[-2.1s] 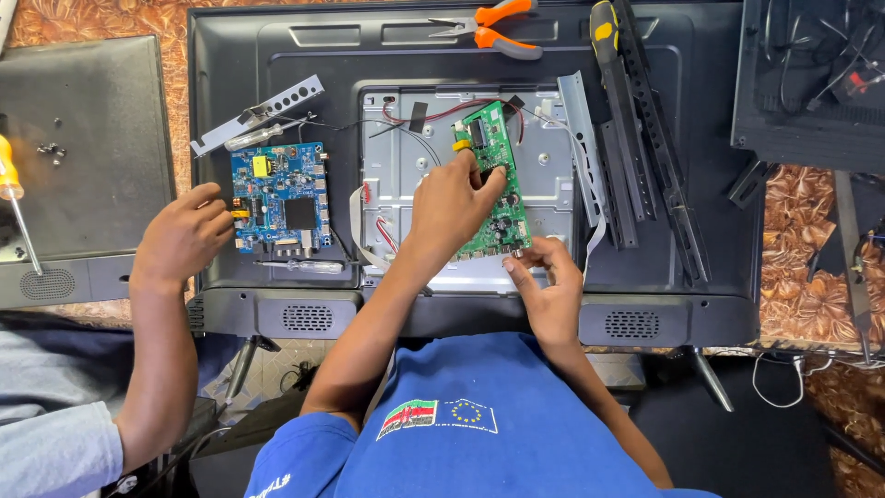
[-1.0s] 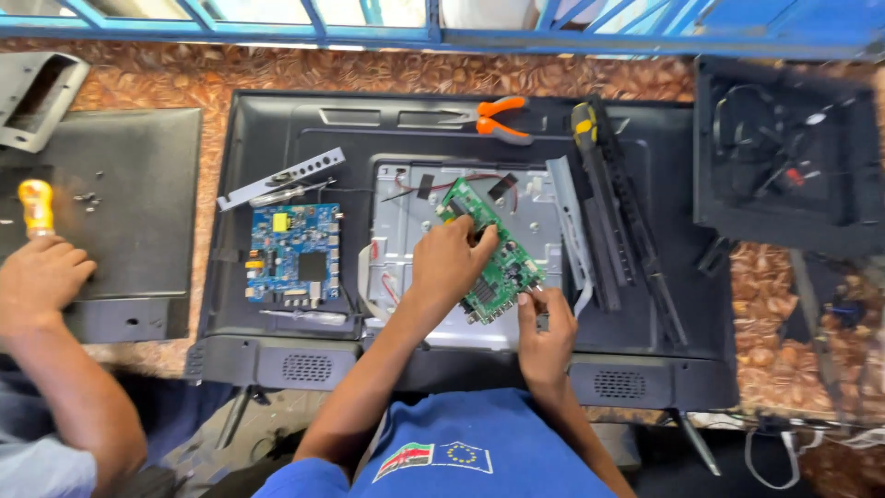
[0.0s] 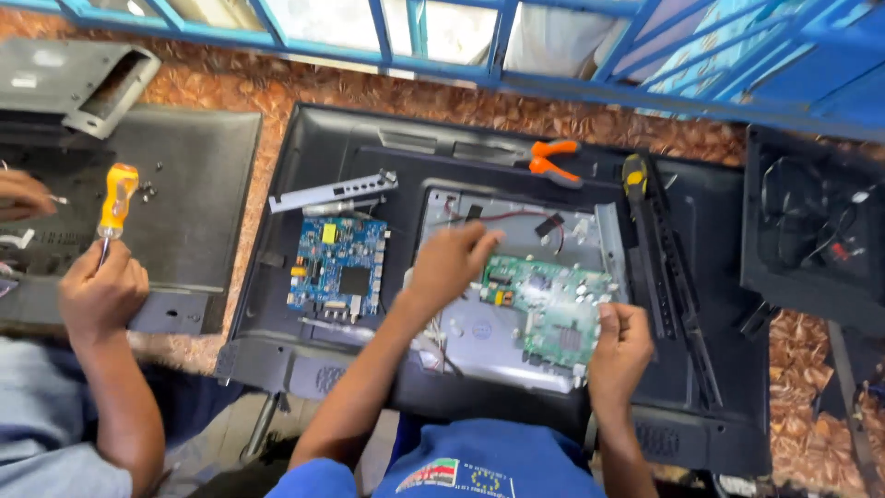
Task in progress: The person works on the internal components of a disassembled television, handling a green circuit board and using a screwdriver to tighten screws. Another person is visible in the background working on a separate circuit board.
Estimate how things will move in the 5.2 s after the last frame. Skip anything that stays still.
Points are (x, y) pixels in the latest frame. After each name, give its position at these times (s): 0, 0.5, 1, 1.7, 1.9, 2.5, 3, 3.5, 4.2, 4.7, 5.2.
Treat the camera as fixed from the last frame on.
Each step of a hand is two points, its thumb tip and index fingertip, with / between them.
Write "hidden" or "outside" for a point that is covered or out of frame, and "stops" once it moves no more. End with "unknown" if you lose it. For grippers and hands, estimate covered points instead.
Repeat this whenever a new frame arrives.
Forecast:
green circuit board: (553, 307) (559, 314) (561, 296) (549, 296) (548, 293) (547, 292) stops
left hand: (499, 237)/(473, 258) (474, 271)/(475, 269) (472, 321)/(471, 322) (487, 307)/(477, 301) (489, 303)/(478, 301) (489, 292)/(476, 293) (484, 294)/(470, 291) (492, 284)/(474, 290) (492, 283)/(470, 289) (499, 284)/(472, 291) (500, 282)/(471, 291)
right hand: (608, 307)/(606, 313) (622, 316)/(612, 322) (619, 294)/(610, 302) (601, 294)/(600, 297) (599, 295)/(601, 295) (593, 296)/(597, 294) (586, 297)/(597, 291) (559, 449)/(437, 385) (602, 306)/(613, 284) (593, 293)/(601, 272) (594, 296)/(601, 272)

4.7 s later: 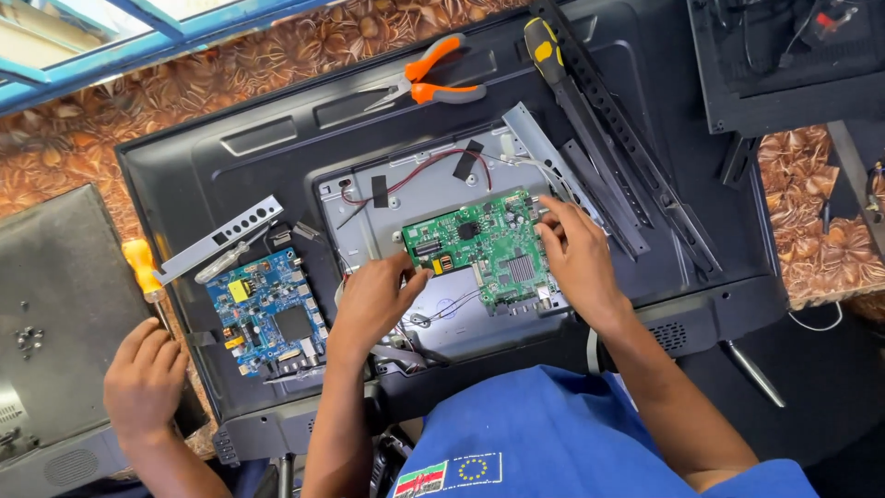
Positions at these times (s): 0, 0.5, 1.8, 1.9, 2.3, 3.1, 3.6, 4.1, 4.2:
left hand: (432, 274)/(411, 290) (433, 271)/(410, 289) (427, 273)/(408, 289) (426, 273)/(408, 289) (428, 276)/(410, 291) (430, 278)/(412, 291) (432, 277)/(409, 291) (401, 243)/(403, 246) (400, 251)/(403, 236)
right hand: (541, 228)/(542, 200) (544, 230)/(542, 198) (544, 230)/(539, 200) (544, 230)/(539, 200) (545, 228)/(538, 199) (544, 226)/(538, 197) (542, 227)/(540, 198) (554, 221)/(555, 193) (564, 205)/(564, 177)

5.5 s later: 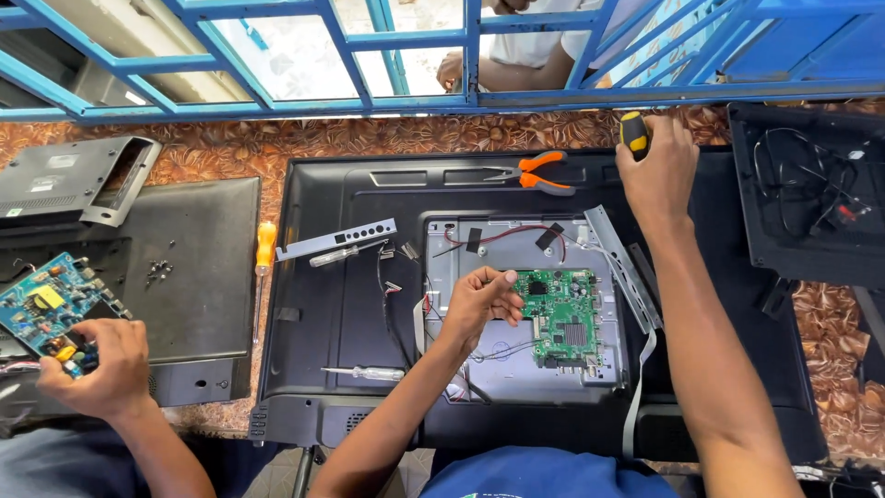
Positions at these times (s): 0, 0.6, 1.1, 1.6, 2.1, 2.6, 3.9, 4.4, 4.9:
black and yellow screwdriver: (637, 149) (685, 156) (673, 267) (647, 263) (654, 242) (671, 245) (695, 289) (634, 269) (600, 295)
left hand: (514, 272)/(509, 283) (512, 274)/(523, 274) (502, 267)/(513, 266) (503, 269)/(512, 264) (507, 272)/(514, 267) (520, 283)/(529, 283) (546, 330)/(550, 323) (541, 335)/(543, 326) (540, 334)/(542, 326)
right hand: (623, 149)/(642, 127) (672, 142)/(708, 125) (725, 278)/(779, 261) (696, 283)/(742, 266) (686, 285)/(738, 270) (710, 263)/(751, 257) (712, 348)/(762, 342) (645, 338)/(682, 327) (598, 351)/(574, 345)

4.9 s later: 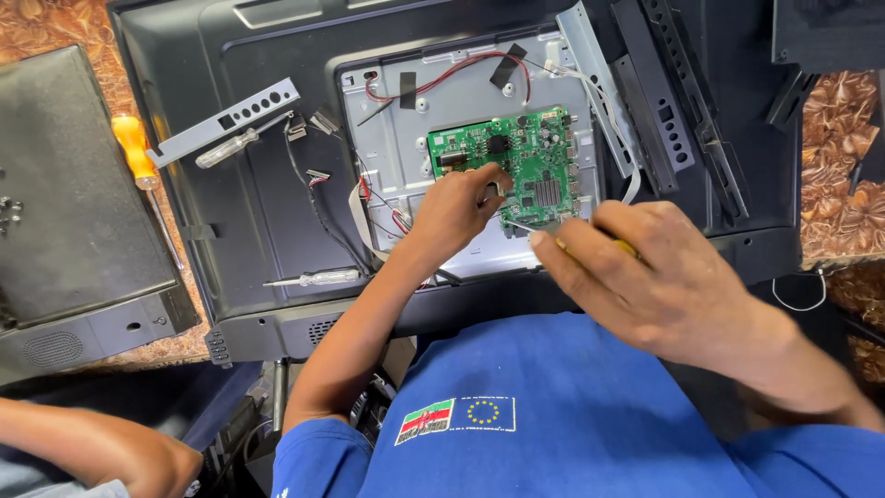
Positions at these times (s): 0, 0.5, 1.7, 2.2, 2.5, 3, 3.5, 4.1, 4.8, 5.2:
black and yellow screwdriver: (581, 241) (548, 269) (555, 228) (554, 238) (551, 247) (551, 274) (550, 245) (549, 250) (543, 237) (541, 253)
right hand: (573, 235)/(542, 236) (587, 316)/(504, 298) (588, 240)/(499, 217) (596, 272)/(491, 245) (532, 268)/(553, 226) (620, 286)/(499, 295) (549, 256)/(521, 216) (587, 268)/(507, 245) (563, 246)/(538, 194) (533, 262)/(557, 237)

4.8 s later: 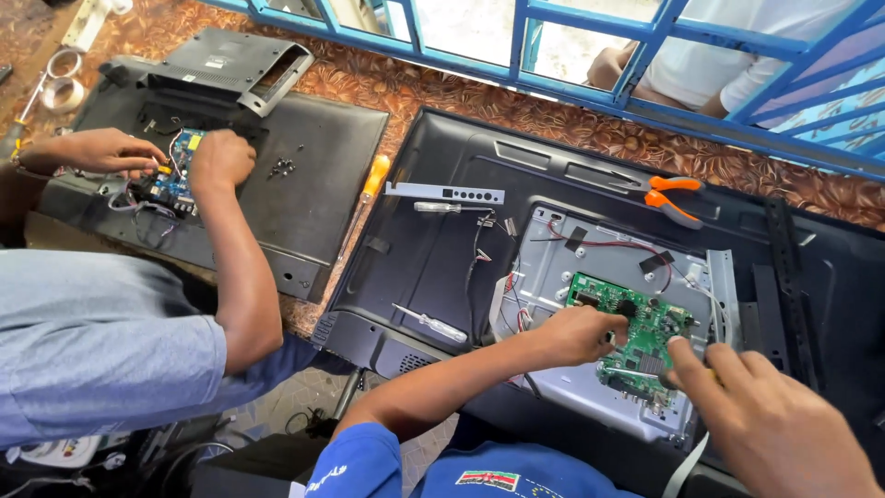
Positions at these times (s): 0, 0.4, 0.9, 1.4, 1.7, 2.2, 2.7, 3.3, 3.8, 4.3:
green circuit board: (629, 329) (629, 329) (629, 329) (629, 329) (629, 329) (629, 329) (637, 331) (637, 328) (645, 324) (648, 323)
black and yellow screwdriver: (666, 379) (669, 385) (699, 396) (700, 381) (703, 376) (828, 439) (736, 432) (719, 423) (720, 424) (866, 391)
left hand: (612, 350)/(619, 343) (611, 347)/(619, 341) (613, 343)/(622, 341) (619, 348)/(625, 346) (617, 346)/(624, 344) (609, 323)/(625, 311) (591, 329)/(609, 272) (587, 325)/(608, 273) (606, 332)/(609, 270) (629, 273)/(648, 288)
right hand: (680, 395)/(679, 344) (658, 389)/(687, 379) (727, 436)/(661, 380) (724, 406)/(692, 387) (693, 399)/(679, 373) (830, 435)/outside (714, 375)/(717, 345) (691, 365)/(700, 339) (692, 367)/(707, 339) outside

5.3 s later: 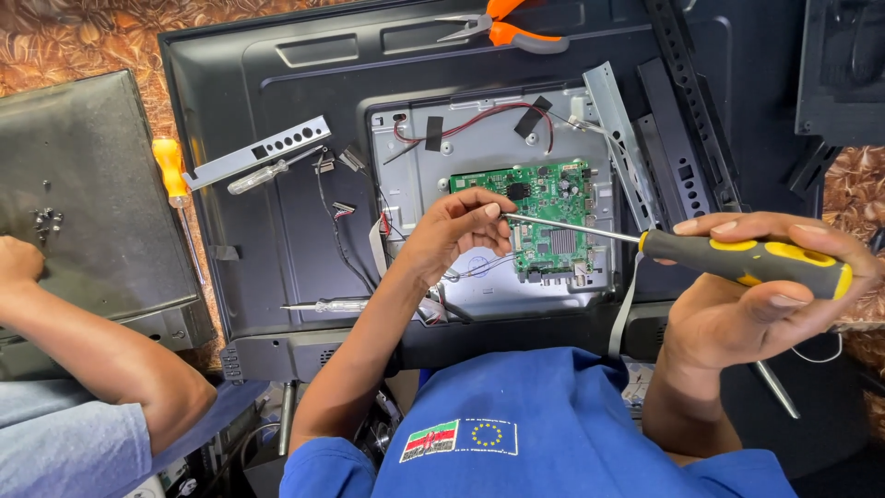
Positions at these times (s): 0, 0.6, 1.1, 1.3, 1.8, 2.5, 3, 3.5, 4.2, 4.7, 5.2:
black and yellow screwdriver: (684, 249) (692, 252) (705, 254) (714, 256) (716, 257) (679, 265) (680, 266) (672, 268) (606, 298) (657, 287) (843, 184)
left hand: (499, 211)/(513, 210) (506, 217)/(517, 213) (509, 224)/(516, 212) (508, 223)/(514, 216) (504, 221)/(511, 217) (489, 198)/(502, 198) (485, 195)/(506, 196) (481, 189)/(500, 200) (470, 182)/(490, 190) (480, 190)/(508, 207) (506, 212)/(524, 225)
right hand: (790, 293)/(801, 234) (804, 300)/(817, 240) (825, 304)/(835, 239) (845, 308)/(847, 236) (859, 305)/(856, 235) (769, 327)/(807, 271) (775, 330)/(809, 278) (763, 335)/(799, 279) (651, 349)/(696, 344) (722, 340)/(774, 306) outside

